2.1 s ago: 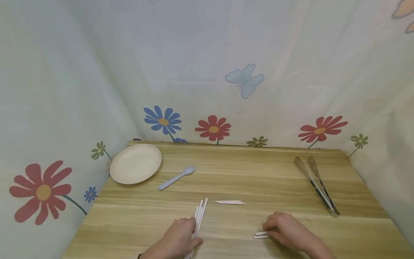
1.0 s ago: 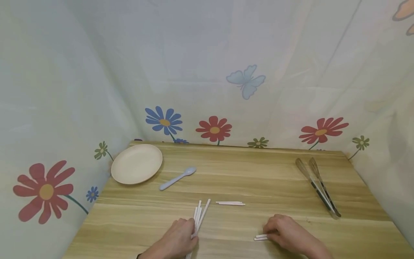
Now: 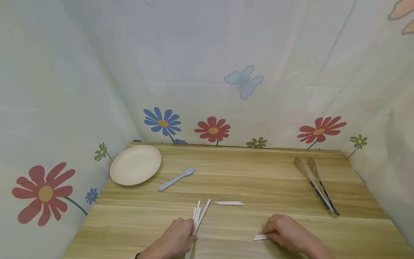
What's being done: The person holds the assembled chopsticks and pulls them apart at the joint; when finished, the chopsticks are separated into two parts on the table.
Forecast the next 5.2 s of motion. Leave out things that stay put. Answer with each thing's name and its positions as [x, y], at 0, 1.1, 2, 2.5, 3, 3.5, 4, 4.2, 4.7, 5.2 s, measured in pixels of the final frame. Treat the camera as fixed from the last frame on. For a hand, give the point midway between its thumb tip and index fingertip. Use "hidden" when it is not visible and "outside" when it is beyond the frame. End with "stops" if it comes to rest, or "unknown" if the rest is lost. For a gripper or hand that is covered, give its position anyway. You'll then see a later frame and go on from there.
white chopstick half: hidden [201, 218] [211, 209] [213, 208] [217, 205] [219, 203] [211, 197] [209, 195] [214, 194] [218, 193]
white chopstick half: [205, 211] [219, 202] [231, 201] [233, 203] [235, 202] [234, 203] [250, 201] [257, 201] [258, 205] [259, 208]
left hand: [191, 234] [198, 217] [204, 209] [206, 207] [212, 205] [214, 201] unknown
right hand: [258, 234] [250, 213] [240, 202] [234, 200] [229, 202] [230, 200] unknown

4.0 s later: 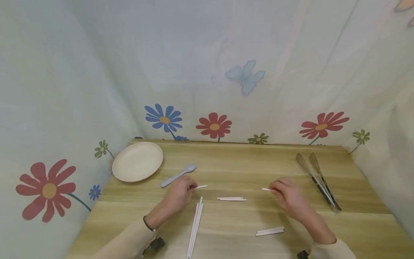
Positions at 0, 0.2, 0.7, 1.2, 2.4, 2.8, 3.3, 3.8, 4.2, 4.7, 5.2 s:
white chopstick half: [214, 193] [211, 191] [216, 190] [220, 188] [228, 191] [229, 192] [230, 192] [232, 193] [233, 196] stops
white chopstick half: [252, 197] [259, 196] [260, 200] [262, 204] [264, 210] [264, 213] [263, 214] [265, 217] stops

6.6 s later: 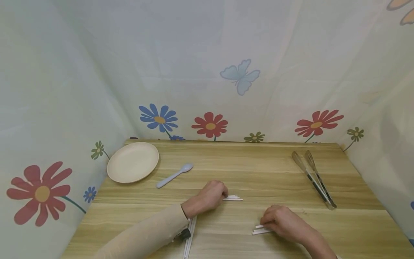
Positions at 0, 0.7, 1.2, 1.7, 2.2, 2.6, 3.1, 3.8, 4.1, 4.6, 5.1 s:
white chopstick half: [189, 243] [189, 243] [189, 243] [189, 243] [189, 243] [189, 243] [189, 243] [189, 243] [190, 248] [187, 250] [186, 253]
white chopstick half: [193, 222] [193, 222] [193, 222] [193, 222] [193, 222] [193, 222] [193, 222] [193, 222] [196, 214] stops
left hand: [221, 195] [221, 194] [221, 192] [215, 190] [206, 194] [201, 202] [193, 212] [192, 229] [192, 231] [188, 231] [187, 230]

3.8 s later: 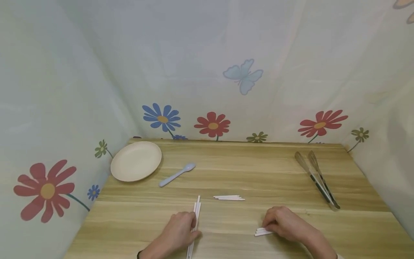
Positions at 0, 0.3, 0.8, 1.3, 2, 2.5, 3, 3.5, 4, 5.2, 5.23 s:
white chopstick half: [191, 245] [191, 246] [189, 249] [187, 251] [182, 252] [179, 253] [188, 235] [196, 219] [203, 216] [215, 207] [215, 207]
white chopstick half: [198, 213] [198, 212] [196, 212] [196, 211] [198, 210] [200, 210] [205, 209] [210, 206] [217, 208] [229, 206] [229, 206]
left hand: [194, 228] [194, 230] [190, 230] [189, 229] [187, 228] [188, 227] [192, 222] [196, 216] [202, 215] [213, 204] [213, 204]
right hand: [259, 226] [259, 226] [259, 227] [258, 227] [259, 226] [258, 227] [258, 226] [252, 215] [247, 206] [232, 200] [232, 200]

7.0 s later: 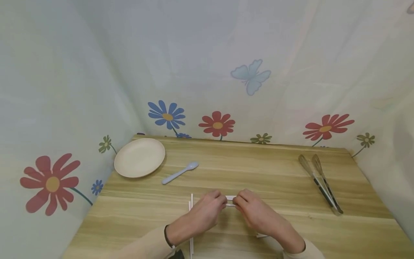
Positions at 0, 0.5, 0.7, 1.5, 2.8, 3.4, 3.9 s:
white chopstick half: [226, 205] [196, 186] [206, 187] [214, 187] [226, 189] [228, 190] [229, 192]
white chopstick half: [235, 206] [270, 194] [261, 200] [263, 205] [263, 213] [263, 215] [263, 216]
left hand: [221, 203] [197, 185] [204, 186] [213, 187] [222, 187] [224, 188] [225, 190]
right hand: [229, 202] [261, 194] [255, 198] [257, 204] [256, 211] [256, 213] [257, 215]

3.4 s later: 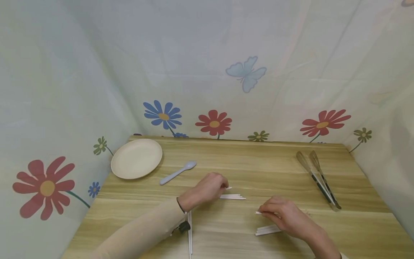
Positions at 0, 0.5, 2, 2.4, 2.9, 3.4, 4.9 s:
white chopstick half: [226, 189] [227, 191] [230, 190] [232, 193] stops
white chopstick half: [261, 213] [261, 214] [263, 218] [263, 217] [263, 217] [263, 219] [263, 224]
right hand: [255, 212] [255, 214] [256, 216] [256, 215] [256, 216] [256, 217] [258, 222]

